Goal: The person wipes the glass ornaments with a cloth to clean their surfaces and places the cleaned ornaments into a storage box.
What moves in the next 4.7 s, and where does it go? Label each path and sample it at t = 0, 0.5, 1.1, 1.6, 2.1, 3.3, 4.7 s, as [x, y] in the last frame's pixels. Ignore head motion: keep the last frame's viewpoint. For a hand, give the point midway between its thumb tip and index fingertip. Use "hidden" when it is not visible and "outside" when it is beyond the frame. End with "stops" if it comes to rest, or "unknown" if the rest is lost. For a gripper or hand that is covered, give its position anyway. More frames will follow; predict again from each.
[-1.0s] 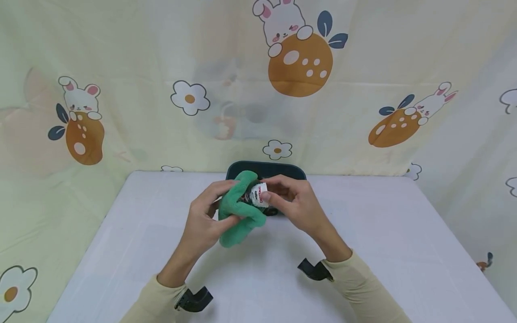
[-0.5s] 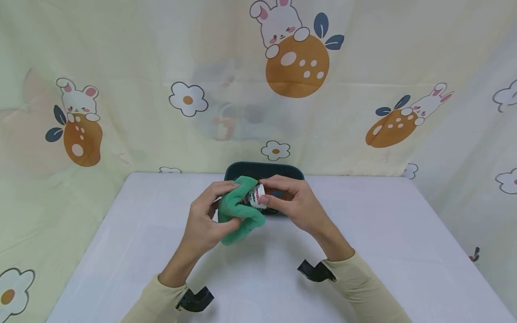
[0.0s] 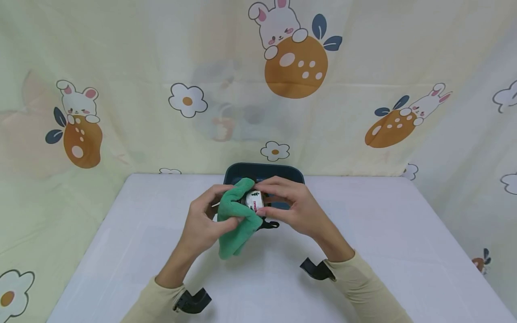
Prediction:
green cleaning cloth: [237, 218] [236, 219] [238, 219] [239, 218] [238, 214] [232, 209] [233, 198]
snow globe with red figure: [252, 201] [254, 203] [255, 195] [256, 191] [259, 188] [251, 193] [251, 185]
left hand: [248, 202] [249, 199] [250, 199] [249, 199] [247, 194] [243, 191] [241, 188]
right hand: [265, 202] [265, 205] [267, 195] [262, 189] [265, 186] [264, 199] [264, 183]

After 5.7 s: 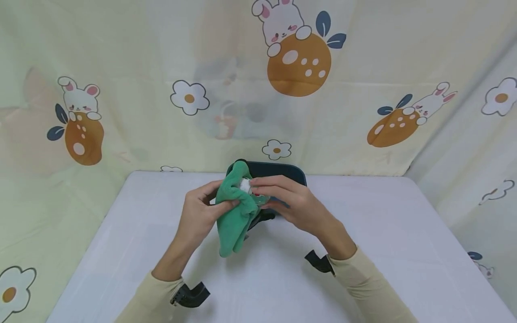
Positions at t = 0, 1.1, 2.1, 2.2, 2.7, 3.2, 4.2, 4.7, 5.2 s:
right hand: [267, 200] [266, 187] [264, 193] stops

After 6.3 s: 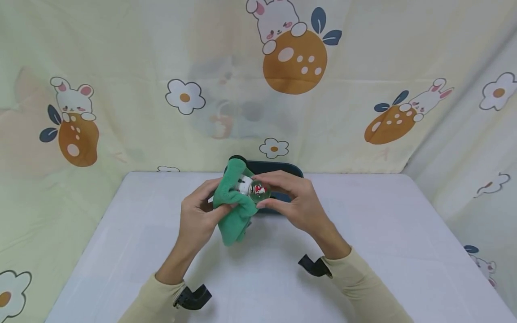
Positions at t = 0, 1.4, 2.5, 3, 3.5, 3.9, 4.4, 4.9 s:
green cleaning cloth: [233, 203] [235, 207] [233, 206] [233, 209] [236, 212] [240, 217] stops
left hand: [242, 190] [245, 194] [242, 191] [243, 192] [246, 194] [251, 198] [245, 193] [248, 193]

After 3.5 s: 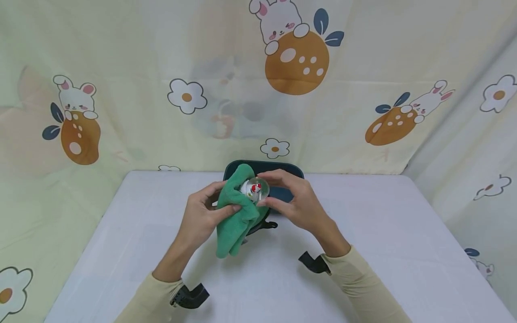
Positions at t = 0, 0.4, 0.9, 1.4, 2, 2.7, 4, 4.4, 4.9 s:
green cleaning cloth: [237, 212] [241, 217] [238, 214] [241, 215] [238, 211] [234, 209] [236, 212] [233, 212] [221, 212]
snow globe with red figure: [254, 189] [258, 189] [254, 192] [257, 193] [260, 191] [258, 194] [263, 195] [269, 191] [272, 189]
left hand: [247, 194] [252, 198] [246, 193] [249, 193] [247, 192] [243, 191] [247, 194] [241, 196] [228, 197]
right hand: [268, 190] [267, 184] [264, 190] [265, 190] [267, 187] [269, 193] [266, 193] [273, 189] [278, 187]

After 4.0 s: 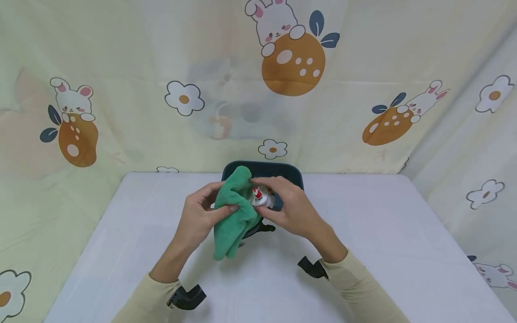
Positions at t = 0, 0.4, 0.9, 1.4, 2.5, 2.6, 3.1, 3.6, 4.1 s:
green cleaning cloth: [233, 213] [231, 213] [219, 213] [207, 216] [176, 218] [173, 219] [169, 217] [182, 214] [203, 210]
snow globe with red figure: [260, 196] [267, 192] [269, 190] [273, 183] [276, 184] stops
left hand: [244, 195] [238, 197] [225, 198] [214, 199] [184, 202] [182, 202] [176, 201] [188, 198] [211, 194]
right hand: [264, 194] [271, 190] [276, 187] [280, 180] [283, 180] [283, 181] [283, 181] [257, 209] [245, 224]

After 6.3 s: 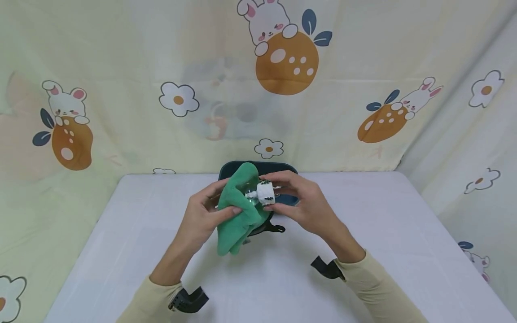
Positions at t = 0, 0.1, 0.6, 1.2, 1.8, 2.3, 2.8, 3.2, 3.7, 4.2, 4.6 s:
right hand: [274, 194] [275, 193] [273, 193] [272, 186] [271, 193] [271, 194] [271, 186] [269, 187] [268, 195] [268, 196] [268, 185]

